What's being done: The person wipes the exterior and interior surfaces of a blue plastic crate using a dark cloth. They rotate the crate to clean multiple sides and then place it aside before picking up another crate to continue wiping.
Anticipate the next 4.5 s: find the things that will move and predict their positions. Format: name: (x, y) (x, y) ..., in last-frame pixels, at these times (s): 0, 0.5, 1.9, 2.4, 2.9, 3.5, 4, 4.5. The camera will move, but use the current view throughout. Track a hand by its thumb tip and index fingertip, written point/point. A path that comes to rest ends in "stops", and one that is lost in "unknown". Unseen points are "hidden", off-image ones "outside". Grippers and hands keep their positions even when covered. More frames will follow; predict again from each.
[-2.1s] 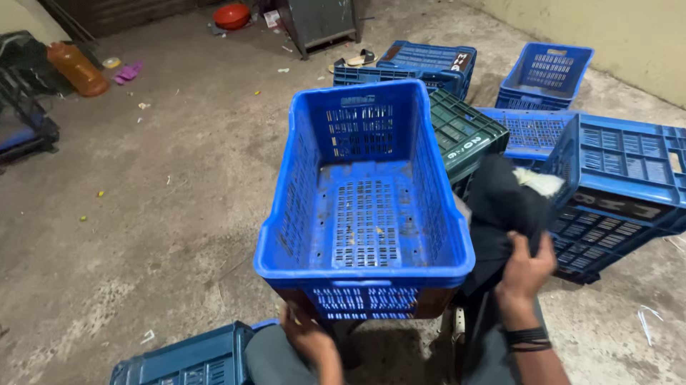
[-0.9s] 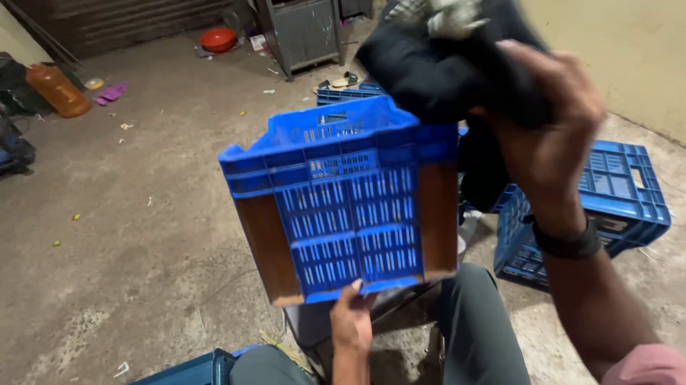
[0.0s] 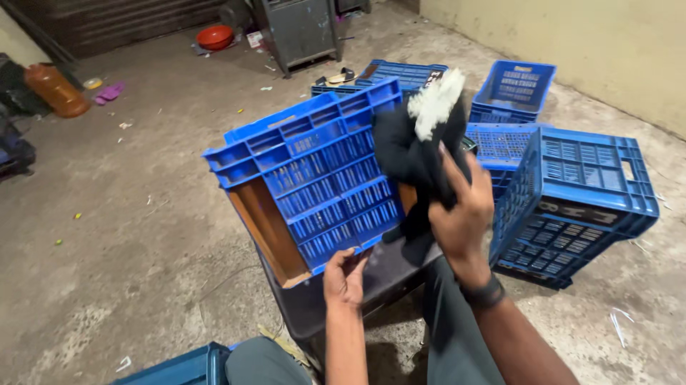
blue plastic crate with brown corners: (316, 184) (317, 188) (319, 191) (317, 181) (320, 160) (324, 167) (319, 172) (321, 185)
dark cloth with white print: (423, 144) (385, 243) (381, 109) (346, 230) (308, 228) (297, 187) (322, 203) (368, 227)
left hand: (348, 253)/(351, 246) (334, 258)/(332, 255) (364, 262)/(359, 256) (336, 238)/(349, 232) (336, 240)/(344, 229) (345, 238)/(348, 225) (347, 246)/(346, 237) (342, 250)/(345, 241)
right hand: (444, 194)/(441, 146) (405, 279)/(385, 252) (403, 155)/(389, 118) (375, 260)/(357, 235) (307, 264)/(289, 256) (309, 219)/(283, 214) (361, 207)/(335, 201) (390, 256)/(369, 246)

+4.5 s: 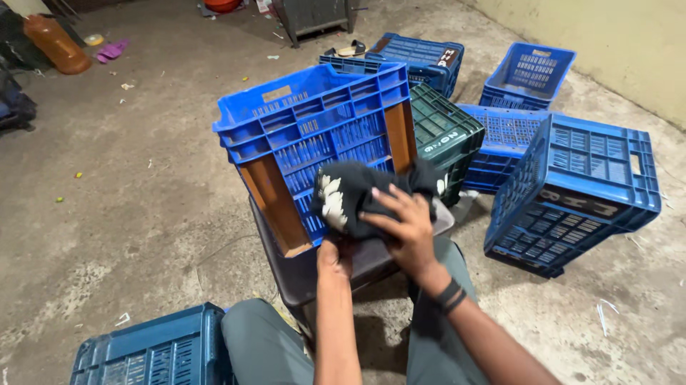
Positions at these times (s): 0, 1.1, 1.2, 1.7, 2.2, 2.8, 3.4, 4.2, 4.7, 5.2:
blue plastic crate with brown corners: (322, 155) (320, 160) (317, 162) (325, 159) (314, 162) (314, 163) (327, 137) (319, 147) (311, 149) (318, 150)
dark cloth with white print: (367, 198) (405, 170) (419, 127) (417, 213) (362, 110) (351, 83) (240, 173) (322, 112) (321, 80) (358, 210)
left hand: (338, 221)/(342, 212) (350, 241)/(349, 235) (352, 244)/(351, 236) (349, 247)/(351, 241) (347, 241)/(347, 235) (343, 231)/(344, 226) (328, 229)/(341, 223) (343, 223)/(338, 214) (336, 217)/(333, 213) (328, 212)/(339, 202)
right hand: (386, 228)/(366, 217) (442, 214)/(427, 177) (447, 163)/(441, 129) (432, 237)/(431, 202) (375, 170)/(366, 121) (391, 128)/(372, 81) (255, 203)/(213, 191) (336, 169)/(310, 136) (351, 121)/(322, 79) (376, 242)/(355, 222)

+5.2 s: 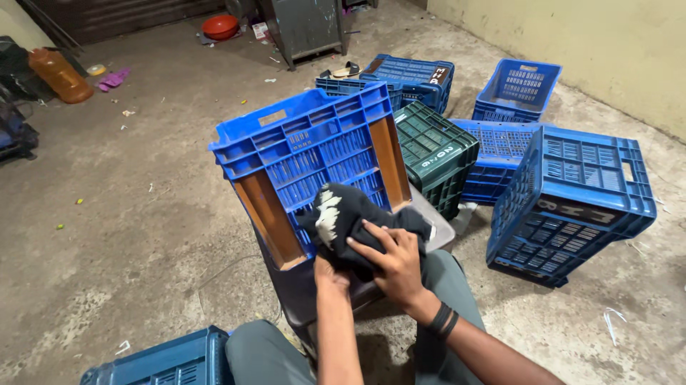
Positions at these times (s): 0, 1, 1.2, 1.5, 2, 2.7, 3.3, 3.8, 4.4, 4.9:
blue plastic crate with brown corners: (315, 171) (305, 159) (304, 176) (307, 170) (311, 181) (317, 176) (316, 171) (324, 168) (320, 161) (313, 168)
dark cloth with white print: (354, 227) (293, 215) (325, 114) (346, 205) (384, 113) (424, 183) (345, 222) (281, 140) (293, 226) (290, 245)
left hand: (326, 231)/(337, 221) (329, 231)/(324, 223) (328, 235)/(322, 227) (325, 233)/(328, 227) (342, 244)/(340, 240) (340, 251)/(338, 246) (327, 240)/(333, 233) (332, 239)/(340, 230) (336, 239)/(340, 231) (330, 237)/(331, 231)
right hand: (373, 258)/(352, 238) (324, 217)/(293, 215) (353, 134)/(331, 114) (365, 234)/(346, 221) (408, 145)/(401, 116) (436, 217)/(440, 180) (363, 261)/(340, 228) (310, 187)/(278, 162) (318, 235)/(287, 236) (312, 277)/(277, 269)

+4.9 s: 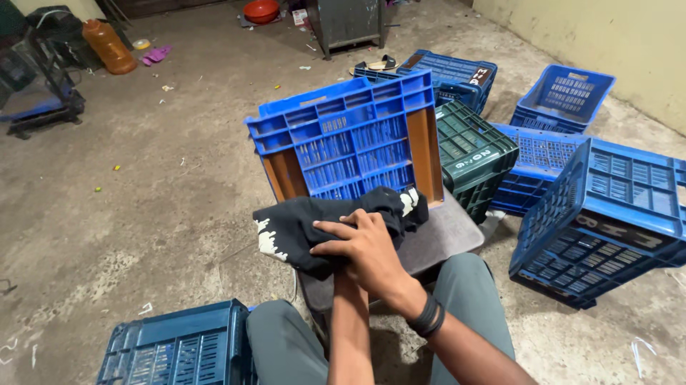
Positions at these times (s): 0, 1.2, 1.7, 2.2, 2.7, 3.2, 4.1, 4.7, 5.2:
dark cloth with white print: (327, 227) (395, 153) (394, 202) (409, 135) (435, 180) (440, 197) (310, 174) (341, 166) (329, 115)
left hand: (359, 223)/(361, 217) (355, 235)/(357, 233) (356, 236)/(358, 233) (362, 240)/(363, 236) (367, 239)/(366, 235) (366, 235)/(367, 233) (366, 231)/(366, 227) (349, 240)/(351, 229) (353, 210)/(353, 201)
right hand: (346, 261)/(313, 249) (432, 185)/(424, 151) (427, 235)/(418, 199) (425, 176)/(427, 132) (465, 219)/(465, 182) (464, 239)/(460, 203) (343, 212)/(317, 180) (358, 215)/(344, 180) (350, 159)/(325, 140)

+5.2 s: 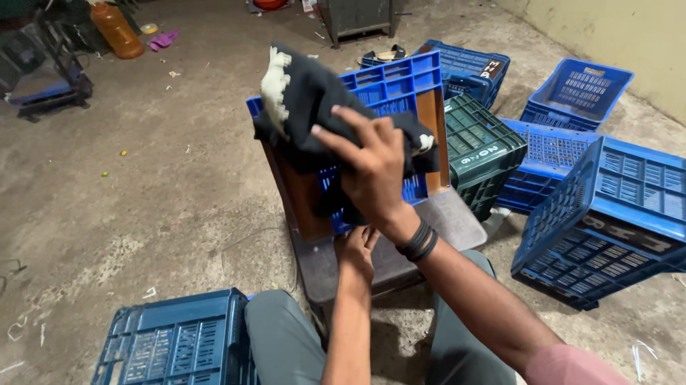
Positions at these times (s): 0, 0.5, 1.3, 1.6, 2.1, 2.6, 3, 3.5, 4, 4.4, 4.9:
blue plastic crate with brown corners: (354, 144) (332, 146) (333, 169) (329, 164) (332, 162) (330, 174) (345, 164) (358, 188) (344, 172) (330, 161) (317, 164)
dark cloth with white print: (319, 118) (336, 170) (434, 142) (365, 151) (344, 240) (407, 118) (342, 236) (524, 219) (444, 213) (460, 101) (481, 127)
left hand: (348, 213)/(349, 203) (346, 225)/(348, 219) (359, 240)/(358, 237) (368, 241)/(363, 235) (364, 244)/(360, 237) (374, 258)/(369, 251) (365, 259)/(362, 250) (371, 309)/(378, 302) (296, 187)/(303, 201) (403, 226)/(406, 203) (282, 194)/(287, 208)
right hand: (341, 162)/(315, 143) (370, 179)/(341, 168) (465, 173)/(449, 144) (386, 204)/(375, 172) (391, 263)/(366, 237) (433, 169)/(433, 134) (360, 280)/(344, 256) (541, 247)/(553, 228) (444, 261)/(457, 241) (482, 128)/(492, 112) (498, 145)/(506, 124)

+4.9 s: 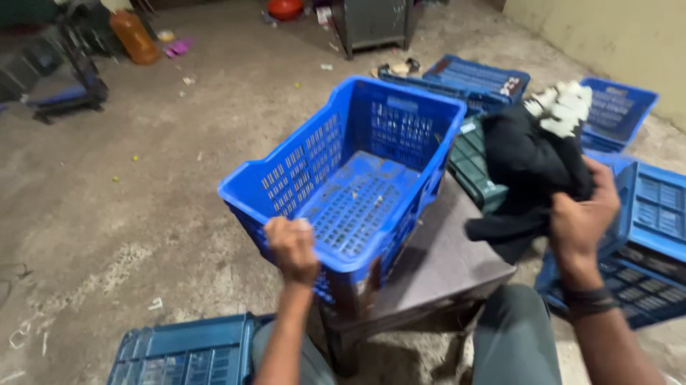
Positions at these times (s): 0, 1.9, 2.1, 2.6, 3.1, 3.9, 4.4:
blue plastic crate with brown corners: (348, 190) (418, 134) (411, 150) (395, 173) (379, 175) (371, 181) (375, 186)
dark cloth with white print: (536, 160) (378, 180) (381, 252) (430, 141) (406, 238) (445, 235) (494, 210)
left hand: (308, 223)/(312, 237) (414, 236)/(412, 218) (412, 242)/(417, 227) (406, 256)/(407, 245) (383, 264)/(382, 250) (382, 264)/(380, 261) (387, 271)/(384, 262)
right hand: (556, 183)/(567, 160) (363, 225)/(341, 210) (391, 300)/(358, 284) (448, 191)/(429, 166) (450, 261)/(423, 245) (500, 269)/(483, 234) (510, 259)/(510, 211)

